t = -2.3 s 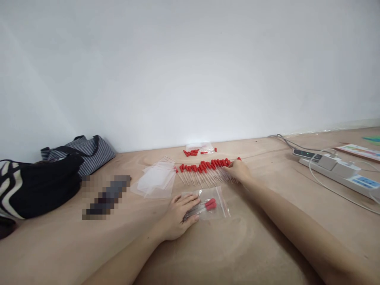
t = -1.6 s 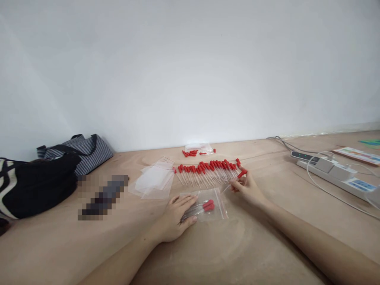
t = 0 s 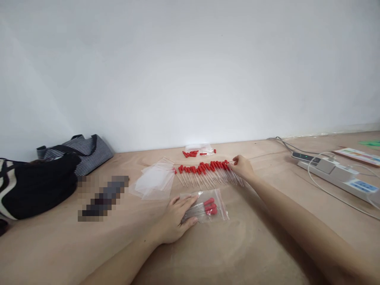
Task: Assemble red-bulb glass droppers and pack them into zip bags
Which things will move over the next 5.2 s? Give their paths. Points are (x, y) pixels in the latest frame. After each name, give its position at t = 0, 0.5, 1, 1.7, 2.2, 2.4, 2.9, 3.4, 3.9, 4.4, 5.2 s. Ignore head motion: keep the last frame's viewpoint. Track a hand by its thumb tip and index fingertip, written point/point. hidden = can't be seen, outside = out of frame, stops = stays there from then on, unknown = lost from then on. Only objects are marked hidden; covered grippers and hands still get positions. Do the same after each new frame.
red-bulb glass dropper: (237, 169) (238, 166) (234, 167) (232, 184) (211, 196) (204, 202) hidden hidden hidden hidden hidden
red-bulb glass dropper: hidden hidden hidden hidden hidden hidden (243, 169) (243, 170) (236, 187) (231, 191) (206, 199)
right hand: (230, 165)/(233, 162) (227, 162)/(229, 161) (225, 164)/(226, 165) (233, 178)/(238, 178) (215, 190)/(217, 191) (211, 196)/(212, 198) (238, 167)/(238, 166) (237, 164)/(237, 162) (240, 179)/(241, 178) (233, 184)/(237, 183) (213, 202)/(214, 203)

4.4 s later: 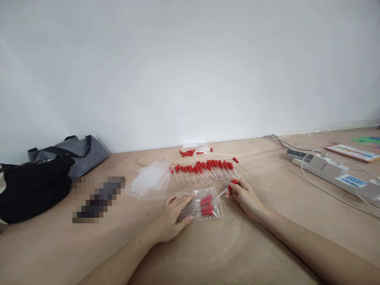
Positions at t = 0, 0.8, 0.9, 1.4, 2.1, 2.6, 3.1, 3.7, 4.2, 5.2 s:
red-bulb glass dropper: (226, 189) (202, 198) (200, 198) hidden hidden hidden hidden hidden hidden hidden
red-bulb glass dropper: (241, 165) (241, 165) (241, 165) (241, 165) (239, 170) (228, 192) (230, 194) (213, 201) (206, 207) (204, 205)
right hand: (229, 183)/(233, 182) (209, 201)/(210, 202) (209, 201)/(210, 201) (227, 177)/(226, 176) (236, 167)/(242, 156) (229, 185)/(232, 181) (229, 189)/(234, 187) (223, 193)/(221, 195) (212, 207)/(214, 206) (216, 202)/(218, 198)

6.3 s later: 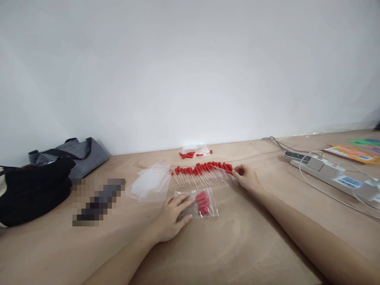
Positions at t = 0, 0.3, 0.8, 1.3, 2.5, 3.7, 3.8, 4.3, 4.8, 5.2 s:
clear zip bag: (197, 203) (193, 202) (192, 202) (186, 200) (181, 194) (179, 192) stops
red-bulb glass dropper: (233, 173) (229, 180) (221, 186) hidden hidden (215, 185) stops
left hand: (189, 215)/(196, 200) (179, 205)/(191, 200) (199, 224)/(201, 212) (178, 203)/(185, 204) (179, 207)/(182, 207) (179, 203)/(181, 203) (178, 202)/(180, 203) (176, 202)/(180, 202) (176, 203)/(180, 201) (175, 202)/(176, 204)
right hand: (233, 173)/(235, 172) (232, 176)/(232, 176) (219, 193)/(215, 192) (203, 202)/(202, 203) (194, 197)/(196, 201) (186, 198)/(186, 202) (187, 197)/(187, 202) (184, 199)/(183, 202) (182, 199)/(181, 202) (184, 197)/(186, 202)

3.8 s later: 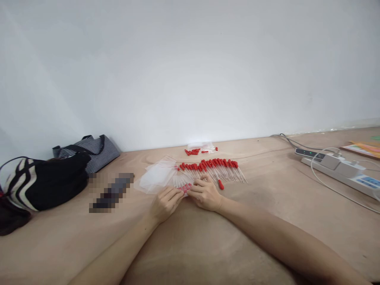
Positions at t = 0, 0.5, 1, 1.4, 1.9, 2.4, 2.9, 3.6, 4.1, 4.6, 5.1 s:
clear zip bag: (183, 186) (183, 186) (183, 185) (182, 186) (182, 187) (182, 187) (181, 187) (181, 186) (182, 186) (183, 193) (224, 164)
left hand: (182, 195)/(184, 196) (180, 196)/(184, 195) (180, 196)/(184, 195) (179, 195)/(180, 197) (173, 198)/(175, 200) (181, 198)/(183, 196) (183, 197)/(185, 199) (178, 195)/(179, 197) (170, 194)/(171, 194) (177, 206)/(177, 206) (169, 191)/(169, 181)
right hand: (191, 191)/(191, 196) (188, 193)/(187, 196) (186, 193)/(185, 196) (188, 191)/(190, 196) (194, 189)/(195, 194) (193, 192)/(195, 193) (193, 193)/(194, 195) (192, 193)/(194, 196) (195, 192)/(196, 195) (190, 198)/(186, 196) (235, 169)/(228, 165)

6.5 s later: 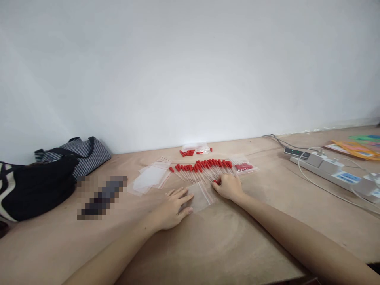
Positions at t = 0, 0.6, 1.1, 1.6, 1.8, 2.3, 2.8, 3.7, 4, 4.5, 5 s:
red-bulb glass dropper: (216, 181) (226, 184) (225, 187) (204, 195) (200, 197) (193, 203) stops
red-bulb glass dropper: (177, 174) (177, 174) (177, 174) (177, 174) (177, 174) (177, 174) (177, 174) (210, 188) (226, 195) (225, 187) (227, 176)
left hand: (191, 209)/(194, 195) (195, 209)/(195, 193) (195, 209)/(194, 192) (195, 209)/(195, 192) (195, 209)/(195, 192) (187, 204)/(189, 192) (179, 209)/(186, 201) (179, 212)/(186, 202) (182, 209)/(188, 199) (187, 208)/(192, 198) (187, 208)/(191, 198)
right hand: (213, 181)/(219, 186) (233, 185)/(232, 185) (231, 186)/(229, 187) (213, 195)/(208, 195) (208, 196)/(206, 195) (202, 197)/(207, 192) (198, 176)/(196, 176) (221, 187)/(221, 189) (235, 194)/(238, 194) (223, 189)/(217, 188) (232, 170)/(235, 167)

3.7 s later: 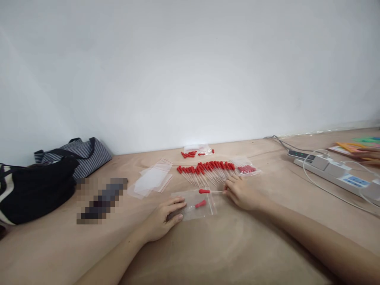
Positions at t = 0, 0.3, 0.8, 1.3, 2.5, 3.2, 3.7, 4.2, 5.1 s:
red-bulb glass dropper: (213, 192) (230, 199) (229, 191) (231, 179) (200, 200) hidden hidden hidden hidden
red-bulb glass dropper: hidden hidden hidden hidden hidden (206, 172) (219, 168) (223, 186) (209, 197)
left hand: (181, 216)/(188, 205) (184, 213)/(190, 202) (189, 212)/(194, 202) (189, 212)/(193, 201) (190, 213)/(193, 192) (189, 219)/(195, 204) (189, 219)/(195, 204) (190, 218)/(194, 200) (190, 216)/(194, 199)
right hand: (224, 190)/(224, 192) (239, 197)/(241, 198) (226, 192)/(220, 191) (235, 172)/(238, 169) (209, 196)/(205, 198) (201, 177)/(205, 174) (216, 171)/(217, 167) (221, 181)/(227, 177) (213, 197)/(219, 194)

